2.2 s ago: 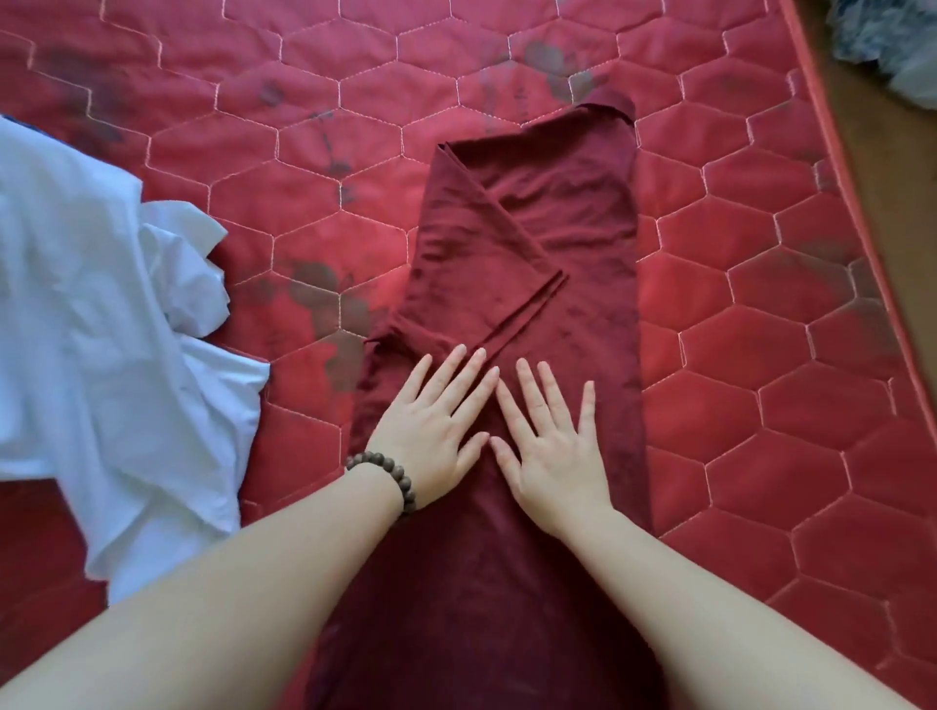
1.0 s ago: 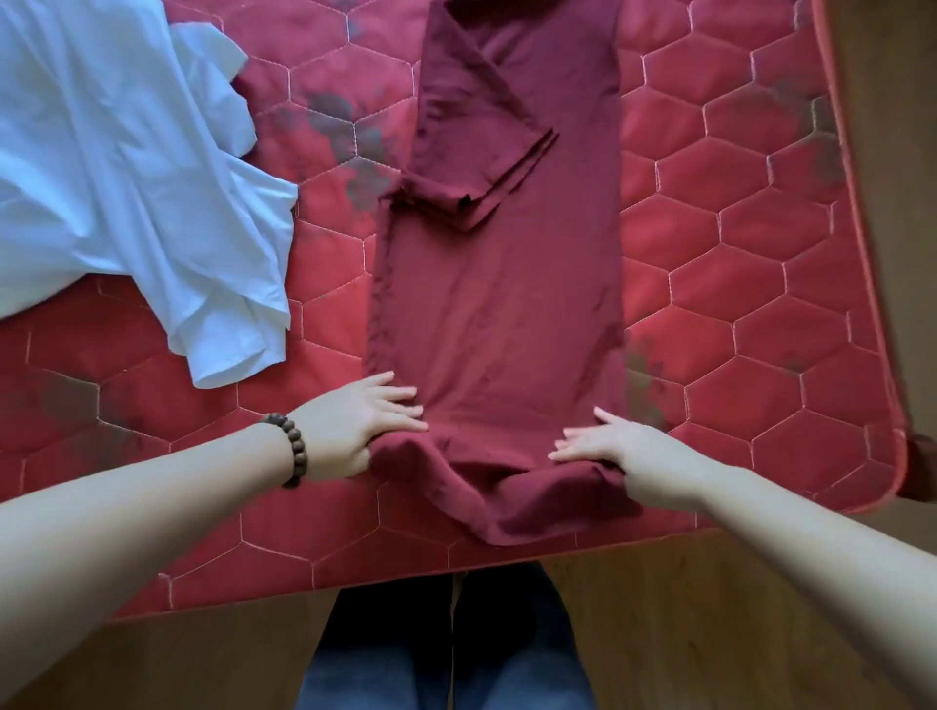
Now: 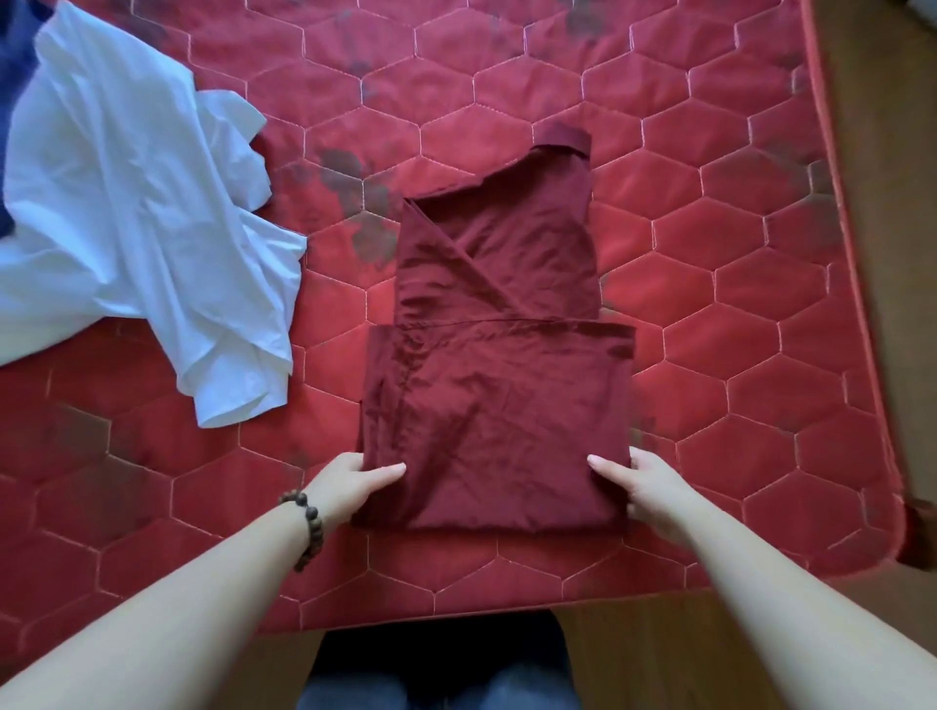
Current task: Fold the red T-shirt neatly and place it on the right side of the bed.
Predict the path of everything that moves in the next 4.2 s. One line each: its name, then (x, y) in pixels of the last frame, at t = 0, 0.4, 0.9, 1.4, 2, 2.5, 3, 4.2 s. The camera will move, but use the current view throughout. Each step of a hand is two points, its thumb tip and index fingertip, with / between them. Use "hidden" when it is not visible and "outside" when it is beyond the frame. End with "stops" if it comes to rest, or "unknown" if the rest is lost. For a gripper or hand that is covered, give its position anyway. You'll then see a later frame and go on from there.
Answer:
dark red T-shirt: (498, 366) (497, 364) (487, 329) (494, 289) (490, 277) (488, 291) (487, 284) (514, 347)
left hand: (407, 469)/(404, 476) (419, 346)/(395, 357) (409, 245)/(403, 254) (393, 158)/(410, 167) (418, 175)/(406, 146) (435, 232)/(418, 189) (438, 336)/(431, 287) (549, 319)/(590, 245)
right hand: (586, 457)/(580, 456) (585, 358)/(581, 353) (569, 250)/(572, 252) (594, 176)/(599, 163) (567, 164)/(587, 137) (556, 205)/(576, 169) (528, 321)/(536, 281) (581, 339)/(625, 277)

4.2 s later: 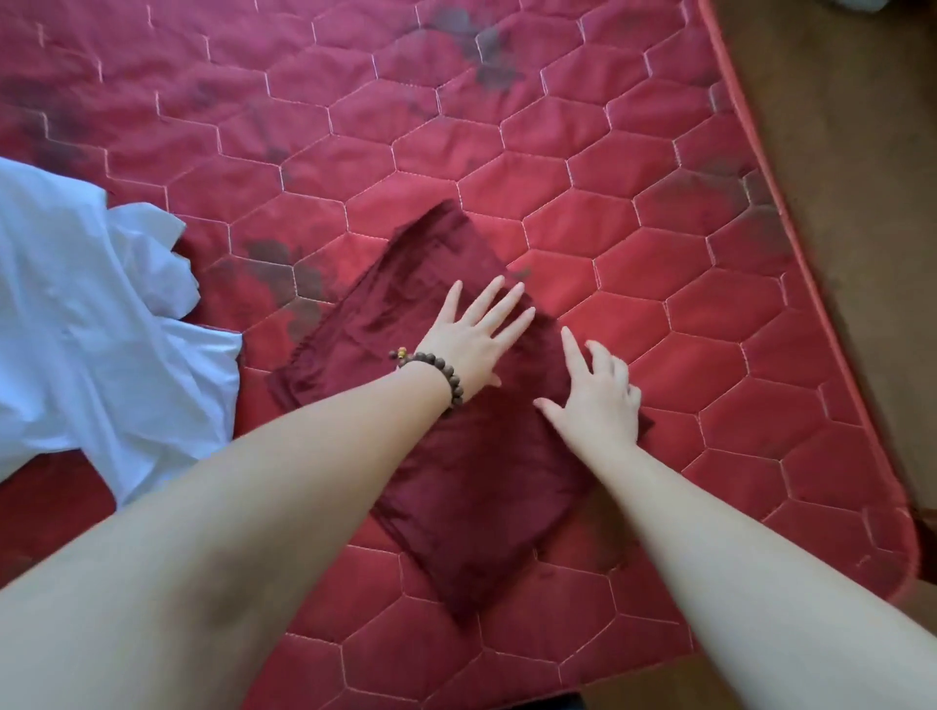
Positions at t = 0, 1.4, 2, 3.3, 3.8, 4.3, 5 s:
dark red T-shirt: (468, 417) (478, 311) (430, 428) stops
left hand: (500, 381)/(527, 301) (372, 364)/(394, 354) (283, 453)/(309, 393) (387, 355)/(367, 306) (414, 425)/(407, 378) (388, 513)/(382, 454) (309, 510)/(375, 478)
right hand: (536, 397)/(570, 327) (572, 421)/(558, 405) (356, 597)/(382, 564) (430, 363)/(437, 312) (431, 426)/(429, 376) (474, 502)/(473, 443) (599, 483)/(517, 483)

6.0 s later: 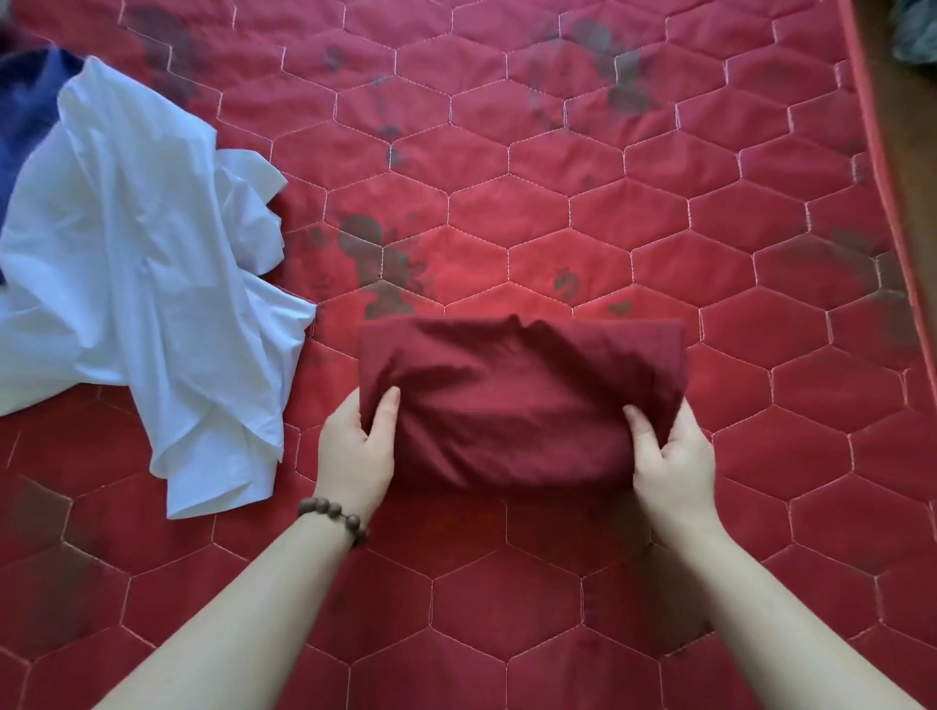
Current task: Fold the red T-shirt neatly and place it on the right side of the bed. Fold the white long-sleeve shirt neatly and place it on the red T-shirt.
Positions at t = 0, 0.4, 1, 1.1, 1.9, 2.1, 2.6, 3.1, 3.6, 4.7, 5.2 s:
dark red T-shirt: (520, 403) (506, 403) (502, 410) (505, 410) (502, 405) (498, 405) (680, 404) (786, 386) stops
left hand: (395, 390)/(402, 410) (374, 378)/(358, 382) (466, 403)/(462, 351) (467, 402)/(463, 349) (458, 405)/(422, 351) (450, 408)/(422, 364) (655, 412)/(610, 362) (782, 393)/(744, 337) (791, 383)/(780, 328) (189, 381)/(133, 324) (38, 319)/outside
right hand: (627, 405)/(634, 385) (618, 397)/(650, 404) (502, 407)/(507, 353) (540, 395)/(552, 344) (550, 390)/(589, 349) (571, 402)/(605, 366) (773, 405)/(800, 367) (898, 384)/(924, 346) (824, 384)/(830, 335) (401, 357)/(403, 303) (150, 303)/(169, 213)

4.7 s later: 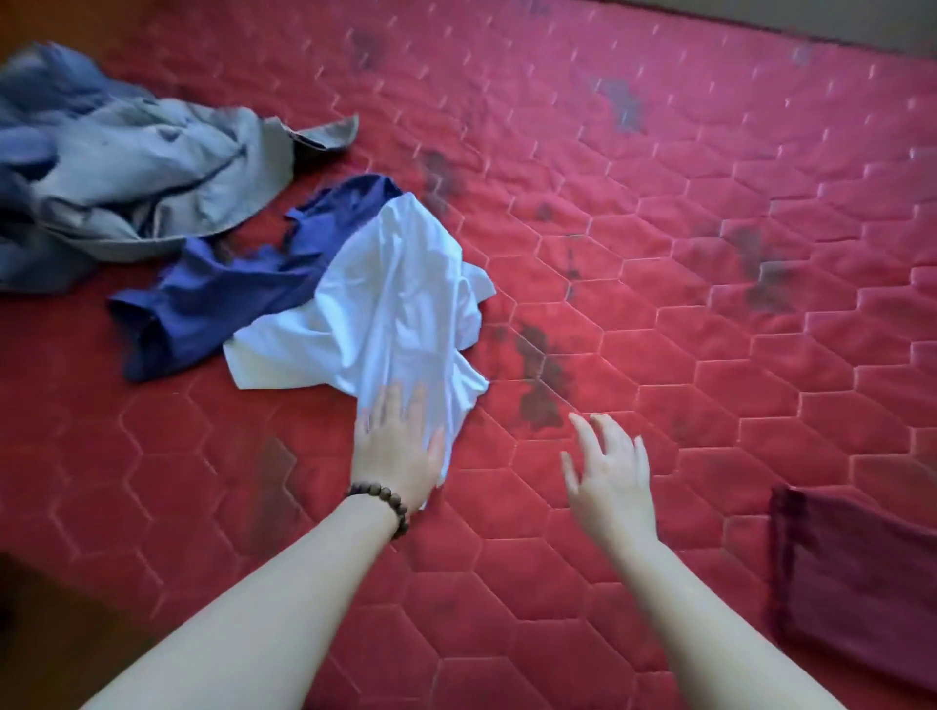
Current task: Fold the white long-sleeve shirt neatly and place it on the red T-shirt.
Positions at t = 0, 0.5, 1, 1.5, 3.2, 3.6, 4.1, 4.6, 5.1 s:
white long-sleeve shirt: (388, 315) (388, 315) (412, 363) (399, 448) (206, 60) outside outside outside outside
left hand: (437, 424)/(414, 378) (344, 348)/(307, 302) (336, 374)/(339, 379) (350, 444)/(336, 411) unknown
right hand: (567, 454)/(576, 418) (407, 358)/(439, 308) (442, 377)/(432, 352) (436, 433)/(461, 407) unknown

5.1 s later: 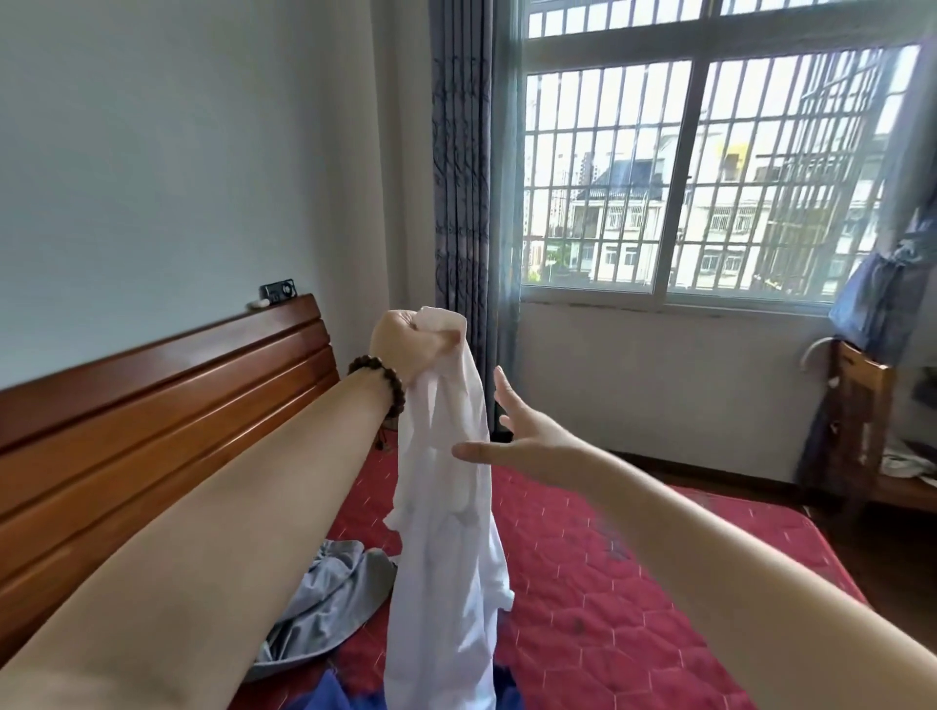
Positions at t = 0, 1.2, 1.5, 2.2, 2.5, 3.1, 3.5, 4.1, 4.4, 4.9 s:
white long-sleeve shirt: (444, 527) (478, 511) (490, 468) (524, 489) (515, 496) (473, 501) (485, 513) (504, 531) (482, 532) (533, 501)
left hand: (454, 328)/(447, 341) (433, 328)/(432, 345) (444, 364)/(449, 360) (476, 353)/(460, 356) (495, 330)/(477, 355) (509, 369)/(510, 365) (476, 392)/(464, 381) (481, 410)/(457, 427) (484, 390)/(463, 416) (446, 416)/(434, 443)
right hand: (451, 450)/(494, 367) (521, 356)/(524, 371) (504, 250)/(513, 271) (563, 326)/(585, 336) (538, 323)/(552, 332) (513, 343)/(507, 290) (521, 336)/(532, 326) (581, 331)/(565, 302) (540, 372)/(543, 361) (549, 282)/(572, 271)

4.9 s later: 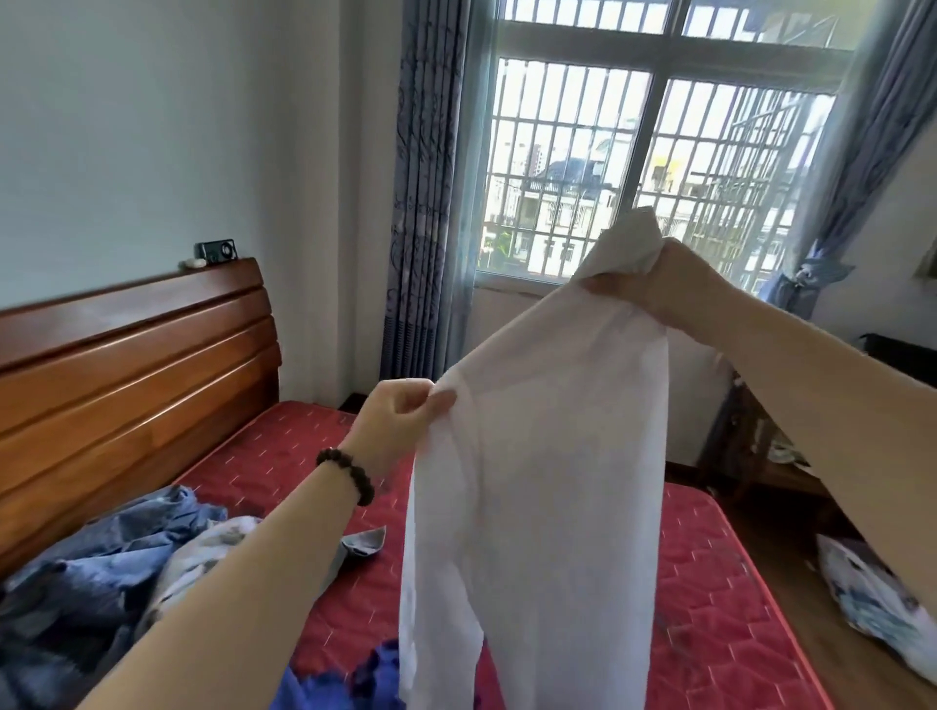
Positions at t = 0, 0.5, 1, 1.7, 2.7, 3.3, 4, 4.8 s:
white long-sleeve shirt: (549, 483) (617, 500) outside outside outside outside outside outside
left hand: (463, 399)/(445, 425) (553, 542)/(532, 546) (540, 587)/(512, 620) outside (516, 628)/(508, 646) (551, 640)/(539, 624) (599, 681)/(592, 654) outside
right hand: (578, 275)/(594, 267) (700, 310)/(677, 303) outside outside (650, 601)/(654, 603) (622, 642)/(638, 641) (594, 660)/(594, 639) outside

